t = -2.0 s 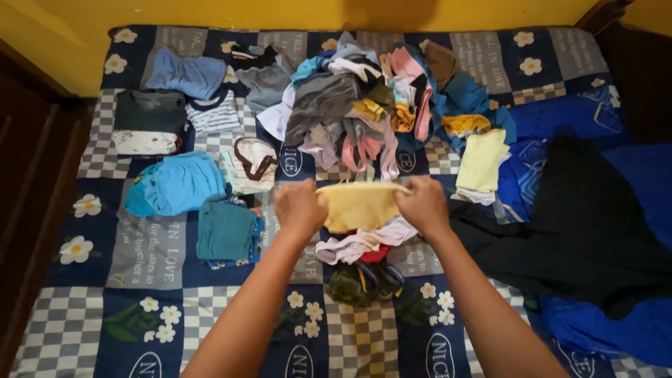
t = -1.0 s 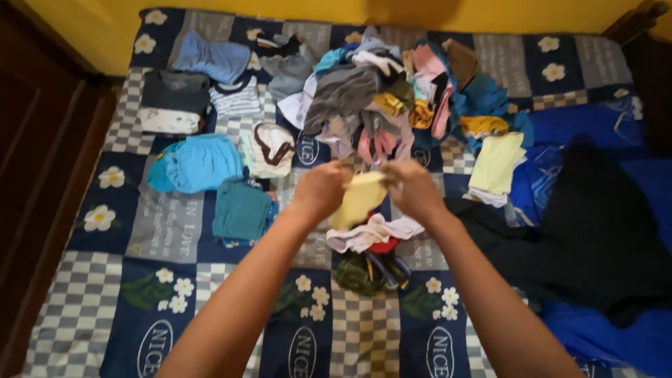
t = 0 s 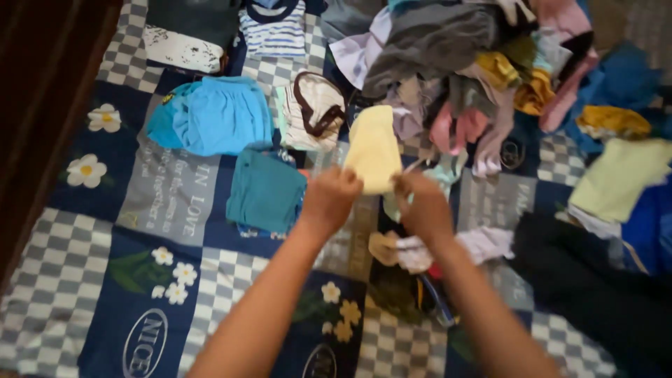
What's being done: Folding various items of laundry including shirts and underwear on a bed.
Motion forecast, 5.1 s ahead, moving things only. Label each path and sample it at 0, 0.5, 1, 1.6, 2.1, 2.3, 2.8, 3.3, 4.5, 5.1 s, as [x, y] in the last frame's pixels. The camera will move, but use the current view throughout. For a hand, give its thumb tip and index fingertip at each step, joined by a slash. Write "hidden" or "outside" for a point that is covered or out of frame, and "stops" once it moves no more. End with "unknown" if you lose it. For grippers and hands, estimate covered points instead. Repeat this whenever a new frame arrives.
small yellow garment: [374, 150] [353, 199] stops
pale pink tank top: [467, 247] [467, 247] [451, 241] [419, 228] [435, 219] [434, 242] [438, 224] [436, 228] [400, 259] [463, 218]
left hand: [350, 190]/[352, 190] [350, 239]/[353, 231] [414, 255]/[387, 214] [420, 211]/[420, 221] [466, 238]/[432, 196] [443, 243]/[428, 216] [437, 205]/[426, 207] [380, 193]/[381, 197] [337, 237]/[343, 231] [367, 180]/[369, 168]
right hand: [398, 191]/[397, 187] [388, 238]/[387, 222] [421, 233]/[424, 233] [429, 250]/[421, 240] [439, 218]/[444, 206] [450, 221]/[453, 222] [489, 214]/[483, 216] [510, 237]/[516, 225] [501, 296]/[494, 291] [636, 258]/[627, 249]

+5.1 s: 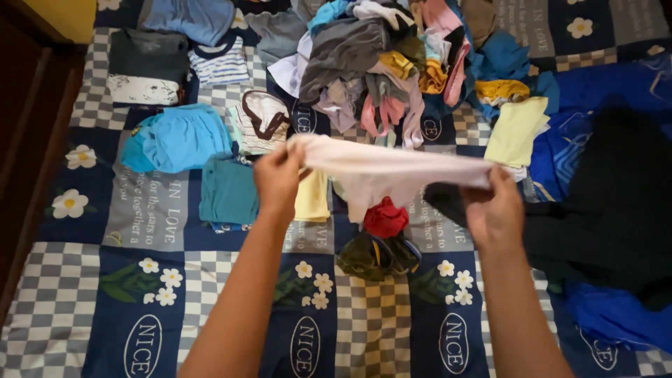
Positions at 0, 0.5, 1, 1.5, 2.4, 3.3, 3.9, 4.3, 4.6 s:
pale pink tank top: [383, 170] [361, 216] [370, 218] [405, 203] [385, 189] [328, 198] [377, 183] [378, 173] [378, 131]
left hand: [301, 147]/[303, 140] [349, 254]/[333, 225] [369, 218]/[380, 210] [411, 176]/[418, 192] [407, 174]/[420, 180] [381, 205]/[376, 196] [299, 152]/[301, 149] [302, 146]/[300, 139] [286, 111]/[284, 112]
right hand: [499, 168]/[494, 165] [393, 231]/[394, 224] [407, 220]/[409, 206] [415, 196]/[406, 193] [408, 190]/[385, 183] [368, 227]/[381, 199] [467, 188]/[469, 173] [471, 171]/[470, 163] [492, 138]/[498, 126]

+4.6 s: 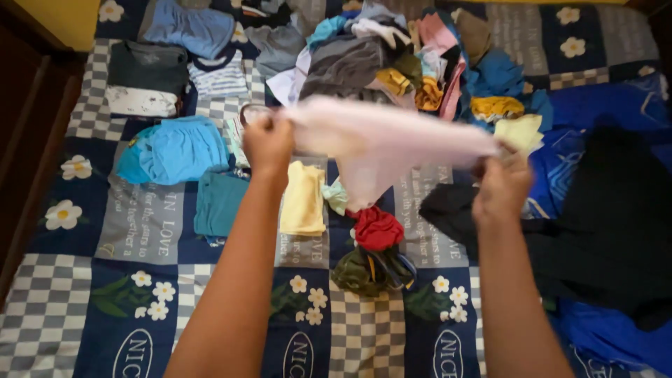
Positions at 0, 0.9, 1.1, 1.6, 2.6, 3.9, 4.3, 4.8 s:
pale pink tank top: [378, 142] [363, 164] [361, 212] [360, 215] [356, 221] [352, 225] [350, 232] [355, 196]
left hand: [286, 121]/[284, 122] [269, 165]/[267, 153] [292, 227]/[294, 213] [297, 234]/[299, 220] [288, 226]/[300, 222] [275, 225]/[281, 225] [271, 254]/[271, 254] [307, 191]/[274, 177]
right hand: [491, 149]/[497, 138] [468, 175]/[468, 169] [445, 215]/[439, 210] [437, 238]/[445, 240] [422, 244]/[426, 243] [420, 259]/[428, 260] [409, 269]/[418, 279] [406, 199]/[419, 189]

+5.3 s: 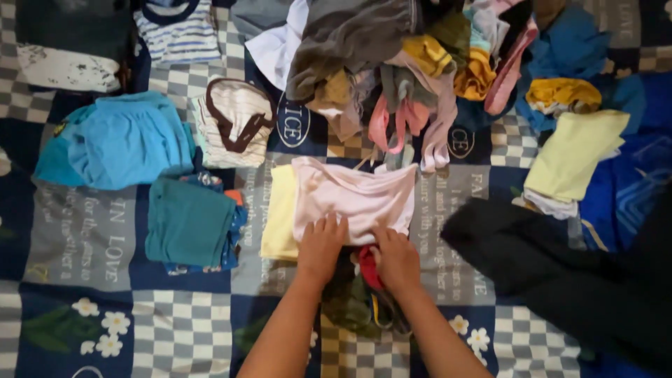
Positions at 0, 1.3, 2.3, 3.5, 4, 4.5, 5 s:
pale pink tank top: [353, 200] [386, 270] [372, 297] [501, 261] [586, 141] [554, 165] [578, 190]
left hand: [333, 241]/[340, 217] [373, 232]/[371, 228] [330, 217]/[349, 218] [475, 218]/[489, 225] [504, 160]/[507, 161] [481, 197]/[475, 194] [439, 223]/[432, 214]
right hand: [372, 252]/[374, 229] [402, 271]/[392, 251] [388, 273]/[392, 246] [506, 265]/[488, 245] [567, 190]/[564, 160] [498, 240]/[499, 197] [444, 228]/[441, 211]

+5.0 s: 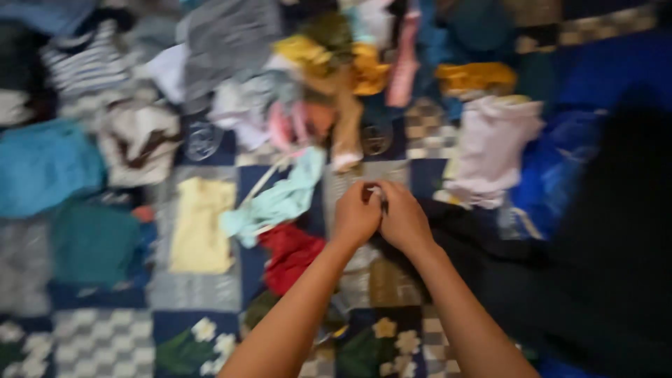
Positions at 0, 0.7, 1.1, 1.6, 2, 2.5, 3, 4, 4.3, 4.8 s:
mint green tank top: [278, 200] [288, 185] [260, 187] [236, 264] [250, 311] [286, 291] [261, 324] [258, 315] [253, 330] [310, 335]
left hand: [377, 195]/[373, 187] [293, 226]/[298, 196] [275, 220]/[272, 210] [279, 225]/[277, 216] [302, 269]/[304, 245] [294, 253]/[301, 244] [317, 278]/[317, 262] [292, 206]/[299, 208] [295, 277]/[291, 268] [332, 289]/[354, 295]
right hand: [379, 198]/[376, 181] [318, 218]/[318, 197] [314, 220]/[310, 203] [326, 260]/[323, 245] [319, 264]/[324, 249] [376, 268]/[371, 258] [345, 256]/[338, 249] [332, 236]/[341, 217] [372, 280]/[383, 250] [344, 234]/[324, 220]

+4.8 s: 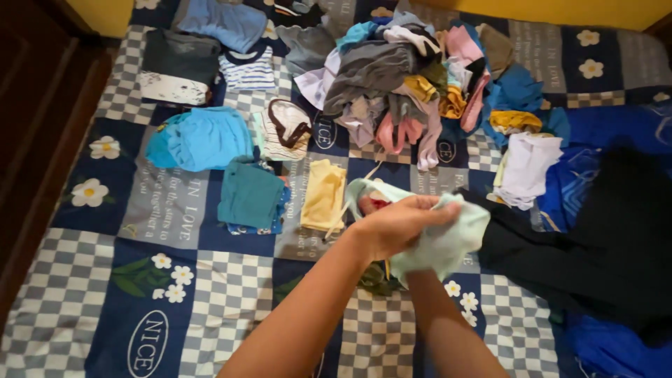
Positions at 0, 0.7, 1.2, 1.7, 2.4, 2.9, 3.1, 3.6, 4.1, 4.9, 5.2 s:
mint green tank top: [441, 238] [380, 205] [395, 215] [392, 196] [379, 227] [396, 187] [389, 202] [385, 207] [381, 228] [384, 231] [386, 223]
left hand: [453, 211]/[460, 223] [376, 184]/[382, 187] [368, 187]/[359, 182] [327, 172]/[332, 161] [318, 193]/[312, 176] [335, 171]/[338, 168] [327, 190]/[331, 179] [343, 162]/[355, 174] [353, 198]/[343, 200] [348, 237]/[344, 220] [335, 217]/[333, 214]
right hand: [412, 219]/[393, 211] [376, 237]/[378, 215] [426, 189]/[426, 184] [460, 207]/[452, 204] [447, 228]/[444, 213] [447, 205]/[447, 186] [451, 210]/[453, 200] [430, 185]/[420, 186] [417, 209]/[415, 204] [430, 217]/[431, 211] [428, 223]/[429, 210]

